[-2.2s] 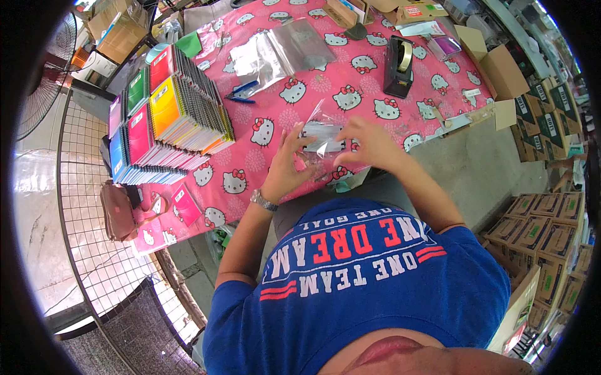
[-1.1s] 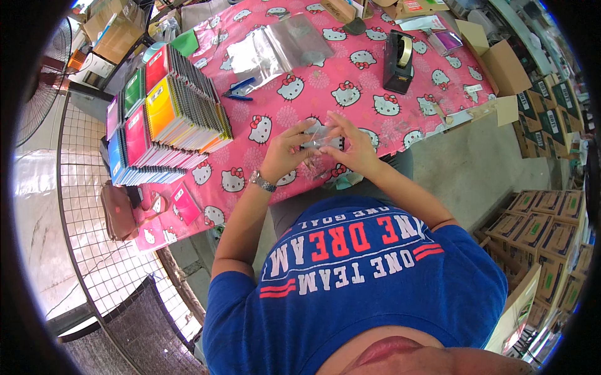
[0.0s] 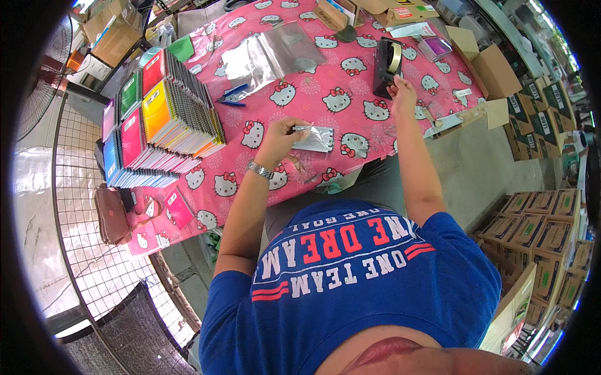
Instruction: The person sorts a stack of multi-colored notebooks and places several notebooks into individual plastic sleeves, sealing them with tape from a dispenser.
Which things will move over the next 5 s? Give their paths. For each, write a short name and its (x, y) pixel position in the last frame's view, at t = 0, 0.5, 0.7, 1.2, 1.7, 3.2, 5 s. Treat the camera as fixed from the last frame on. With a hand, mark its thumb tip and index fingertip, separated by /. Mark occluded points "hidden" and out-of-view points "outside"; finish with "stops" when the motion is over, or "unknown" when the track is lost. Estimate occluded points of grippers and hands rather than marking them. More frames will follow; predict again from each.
plastic-wrapped notebook bundle: (314, 139) (317, 140) (317, 140) (315, 142) (427, 91) (443, 38) (439, 38)
left hand: (306, 134)/(308, 126) (306, 130)/(307, 122) (304, 130)/(303, 117) (304, 135)/(312, 132) (312, 129)/(313, 123) (342, 139)/(330, 118) (296, 174)/(289, 159)
right hand: (397, 77)/(397, 82) (320, 111)/(330, 108) (315, 133)/(326, 113) (329, 140)/(327, 131) (435, 94)/(441, 94) (417, 87)/(433, 84) (440, 47)/(441, 41)

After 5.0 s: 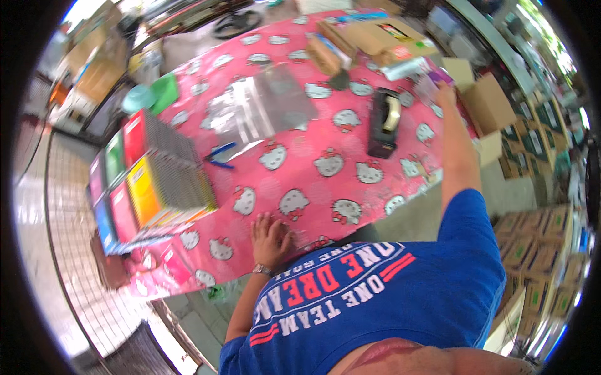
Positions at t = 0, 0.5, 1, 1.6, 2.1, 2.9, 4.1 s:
purple spiral notebook: (98, 176) (98, 176) (98, 176) (93, 174) (64, 188) hidden hidden
green spiral notebook: (116, 155) (116, 155) (116, 155) (113, 153) (131, 133) (152, 269) (188, 266)
yellow spiral notebook: (144, 191) (144, 191) (144, 191) (144, 191) (144, 191) (141, 200) (173, 271)
pink spiral notebook: (123, 212) (123, 212) (123, 212) (123, 212) (123, 212) (123, 212) (121, 228)
left hand: (288, 236)/(280, 221) (96, 208)/(89, 204) (101, 174)/(99, 174) (94, 179)/(86, 172) (70, 193)/(66, 187) (154, 274)/(152, 259) (167, 282)/(167, 266)
right hand: (435, 88)/(436, 80) (155, 115)/(154, 104) (125, 137)/(132, 126) (127, 137)/(133, 120) (143, 122)/(156, 108) (132, 218)/(127, 183) (106, 223)/(102, 198)

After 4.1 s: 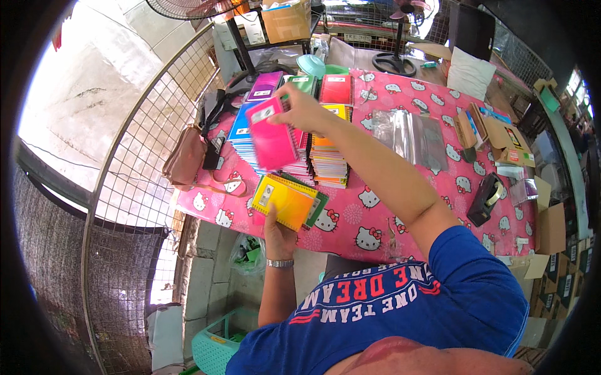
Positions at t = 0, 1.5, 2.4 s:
left hand: (272, 205)/(278, 195) (386, 239)/(378, 209) (383, 235)/(392, 206)
right hand: (272, 115)/(282, 98) (389, 240)/(401, 210) (386, 237)/(402, 209)

